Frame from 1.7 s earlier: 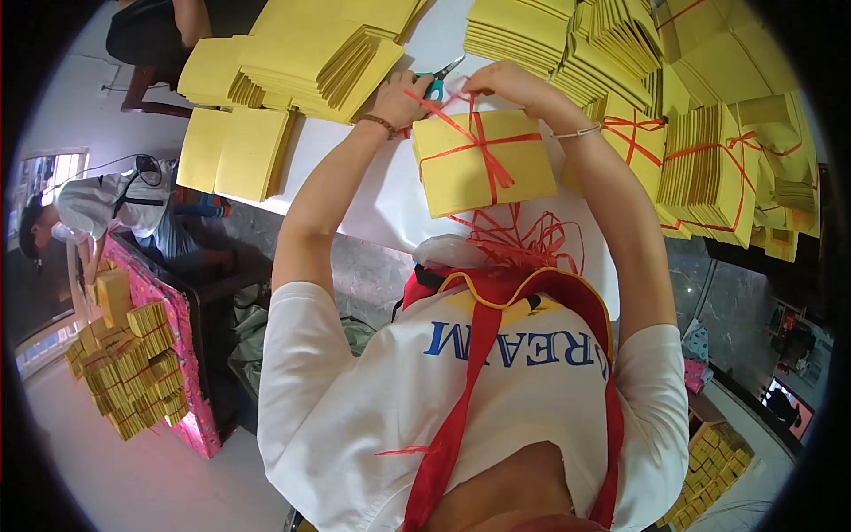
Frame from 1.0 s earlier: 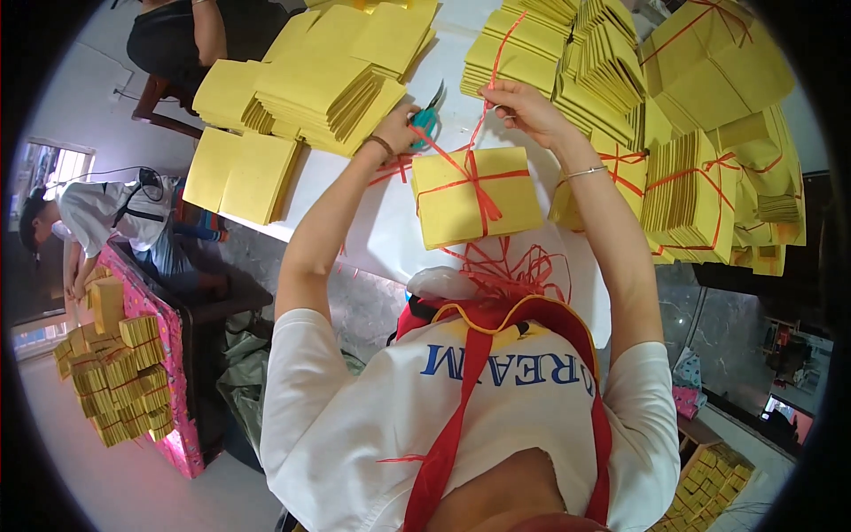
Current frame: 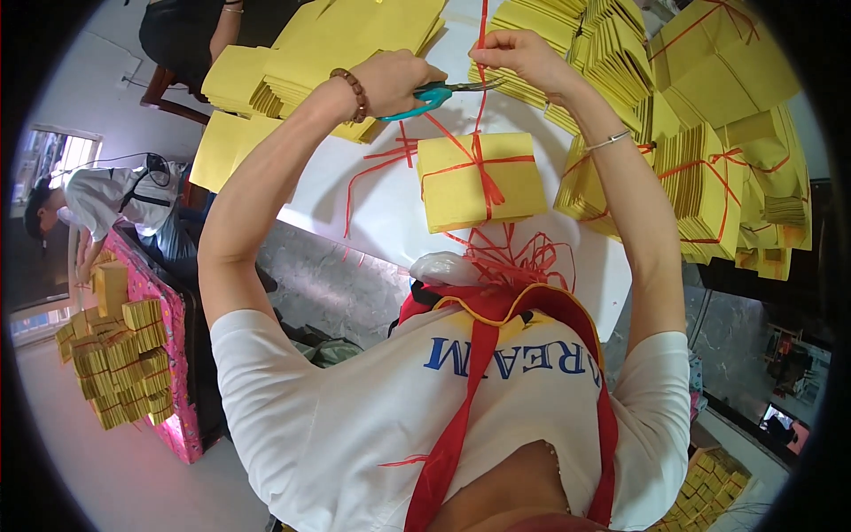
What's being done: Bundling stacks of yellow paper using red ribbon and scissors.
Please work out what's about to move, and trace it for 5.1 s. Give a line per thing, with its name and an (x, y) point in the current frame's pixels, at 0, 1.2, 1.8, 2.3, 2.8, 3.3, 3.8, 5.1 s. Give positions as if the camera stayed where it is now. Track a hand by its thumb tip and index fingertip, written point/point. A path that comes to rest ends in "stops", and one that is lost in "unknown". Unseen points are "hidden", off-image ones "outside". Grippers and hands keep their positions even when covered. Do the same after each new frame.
ribbon-tied yellow paper bundle: (480, 180) (480, 180) (480, 180) (478, 179) (568, 134) (664, 178) (653, 168) (508, 117)
red ribbon end piece: (483, 29) (443, 69) hidden hidden hidden hidden hidden hidden
left hand: (432, 95)/(430, 87) (429, 103)/(425, 101) (392, 179)/(389, 189) (405, 150)/(427, 153) (430, 100)/(463, 93) (590, 154)/(594, 146) (602, 218)/(586, 135) (422, 99)/(441, 90)
right hand: (472, 56)/(476, 62) (486, 88)/(479, 84) (452, 91)/(440, 77) (545, 174)/(512, 170) (655, 101)/(615, 87) (809, 197)/(788, 157) (748, 224)/(730, 194) (570, 157)/(551, 125)

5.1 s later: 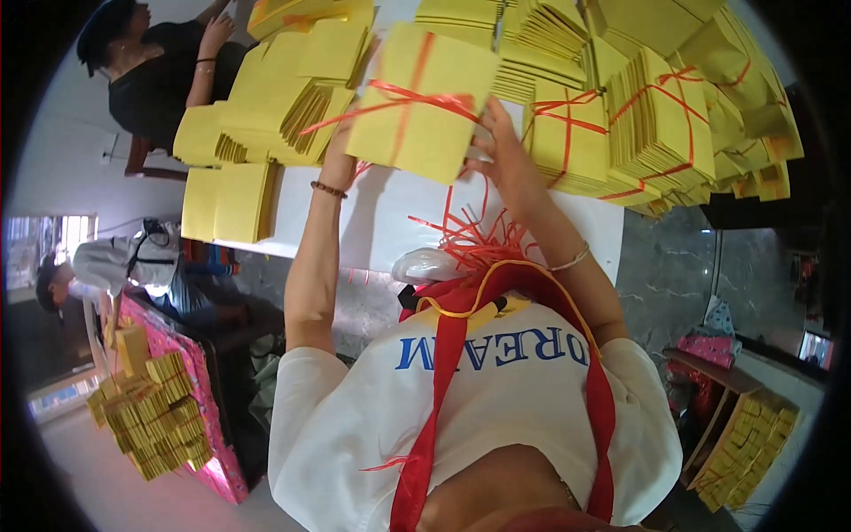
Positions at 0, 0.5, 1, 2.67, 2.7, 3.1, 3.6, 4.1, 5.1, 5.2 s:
ribbon-tied yellow paper bundle: (420, 104) (442, 133) (446, 132) (438, 143) (438, 143) (436, 145) (450, 134) (452, 136) (581, 72) (584, 88)
left hand: (355, 113)/(374, 99) (397, 107)/(391, 88) (424, 96)/(402, 76) (414, 106)/(421, 102) (415, 106)/(421, 102) (416, 99)/(422, 100) (421, 103)/(423, 101) (416, 111)/(417, 109) (498, 68)/(519, 65) (514, 79)/(526, 76)
right hand: (491, 122)/(474, 99) (514, 132)/(497, 130) (471, 113)/(502, 83) (438, 101)/(434, 87) (438, 101)/(434, 88) (436, 103)/(432, 88) (486, 153)/(512, 139) (475, 132)/(482, 126) (595, 128)/(618, 105) (602, 134)/(628, 115)

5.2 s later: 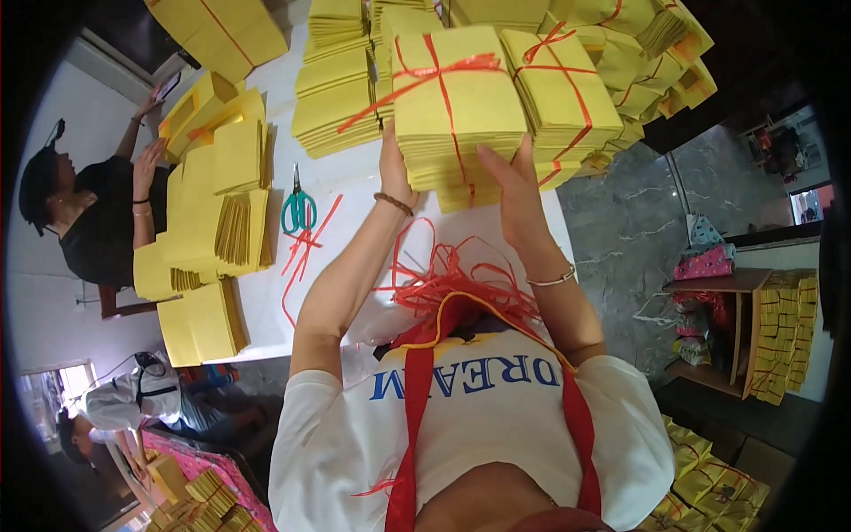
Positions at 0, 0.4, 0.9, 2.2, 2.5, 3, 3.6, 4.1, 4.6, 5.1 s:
ribbon-tied yellow paper bundle: (459, 104) (456, 116) (479, 112) stops
untied stack of folded yellow paper: (406, 23) (406, 23) (406, 23) (406, 23) (408, 38) (414, 42) (419, 32) (320, 97) (318, 211) (343, 218)
left hand: (396, 125)/(408, 114) (404, 127)/(415, 123) (416, 147)/(425, 135) (376, 59)/(379, 59) (371, 34)/(382, 47) (405, 32)/(378, 50) (405, 31)/(397, 40) (302, 130)/(316, 117) (342, 251)/(321, 222) (335, 286)/(289, 217)
right hand: (483, 147)/(508, 111) (619, 161)/(649, 133) (594, 110)/(571, 109) (572, 179)/(557, 184) (571, 185)/(556, 186) (564, 189)/(558, 190) (563, 189)/(561, 186) (548, 238)/(547, 235) (358, 238)/(361, 202) (387, 231)/(391, 158)

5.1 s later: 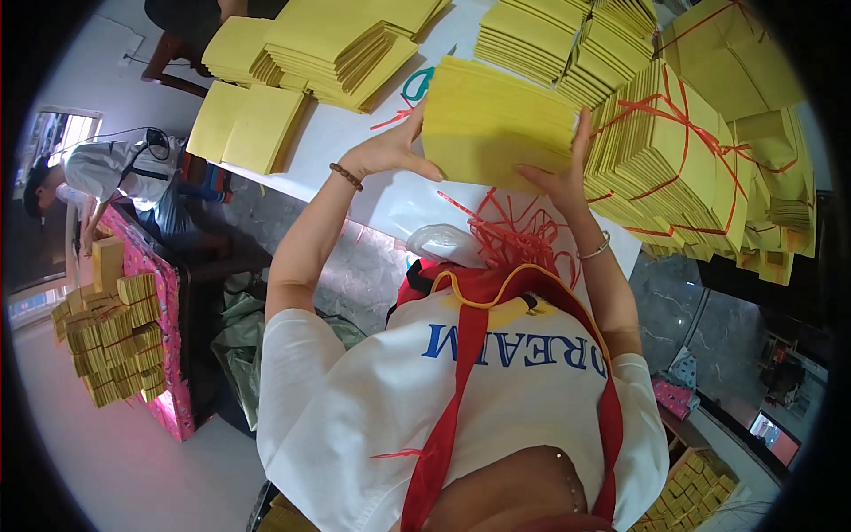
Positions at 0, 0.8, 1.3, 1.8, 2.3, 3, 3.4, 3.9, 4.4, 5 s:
untied stack of folded yellow paper: (499, 124) (490, 151) (493, 129) (476, 95) (491, 115) (493, 136) (488, 136) (491, 140) (496, 125) (488, 128)
left hand: (438, 175)/(436, 82) (456, 174)/(454, 123) (441, 142)/(428, 95) (470, 108)/(427, 72) (476, 151)/(443, 84) (479, 183)/(446, 103) (458, 148)/(429, 63) (475, 146)/(502, 73) (467, 111)/(459, 92) (470, 108)/(466, 117)
right hand: (520, 165)/(565, 112) (506, 184)/(543, 133) (508, 166)/(519, 133) (504, 136)/(500, 117) (500, 149)/(542, 86) (494, 173)/(517, 118) (492, 172)/(512, 119) (493, 157)/(520, 104) (558, 129)/(537, 121) (520, 131)/(525, 120)

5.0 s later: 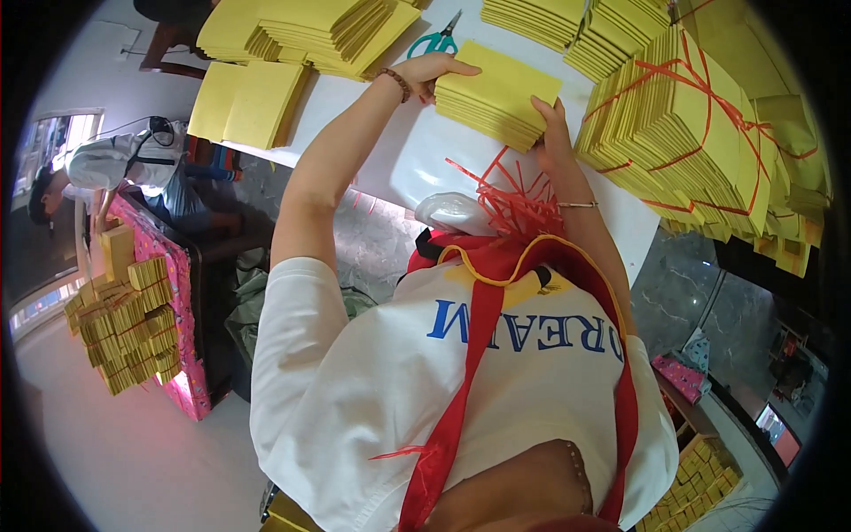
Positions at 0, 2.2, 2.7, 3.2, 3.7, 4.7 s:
untied stack of folded yellow paper: (323, 19) outside (350, 97) (414, 159) (424, 155) (563, 150)
left hand: (478, 73)/(475, 82) (310, 2)/(272, 28) (326, 117)/(288, 53) (408, 212)/(389, 142) (421, 199)/(413, 167) (536, 126)/(518, 48)
right hand: (532, 96)/(537, 86) (526, 164)/(518, 148) (466, 179)/(485, 83) (432, 202)/(463, 113) (433, 192)/(451, 131) (574, 146)/(536, 119)

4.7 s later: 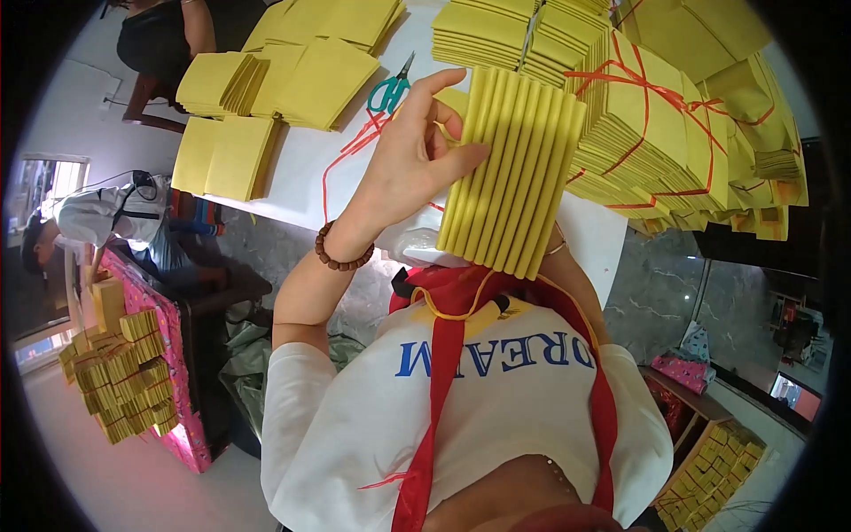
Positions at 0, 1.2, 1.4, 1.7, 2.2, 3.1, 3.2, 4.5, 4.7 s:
untied stack of folded yellow paper: (512, 170) (491, 166) (489, 167) (500, 167) (453, 84) (459, 93) (458, 92) (456, 106) (457, 106)
left hand: (478, 152)/(456, 84) (482, 160)/(453, 72) (478, 154)/(447, 69) (486, 134)/(446, 58) (434, 113)/(361, 76) (429, 46)/(443, 60) (429, 47)/(443, 61) (423, 69)/(421, 62) (500, 198)/(526, 183)
right hand: (527, 166)/(490, 146) (527, 163)/(479, 140) (533, 166)/(482, 143) (539, 161)/(489, 138) (489, 73)/(459, 66) (521, 86)/(502, 94) (520, 86)/(501, 94) (471, 117)/(468, 97) (473, 118)/(471, 96)

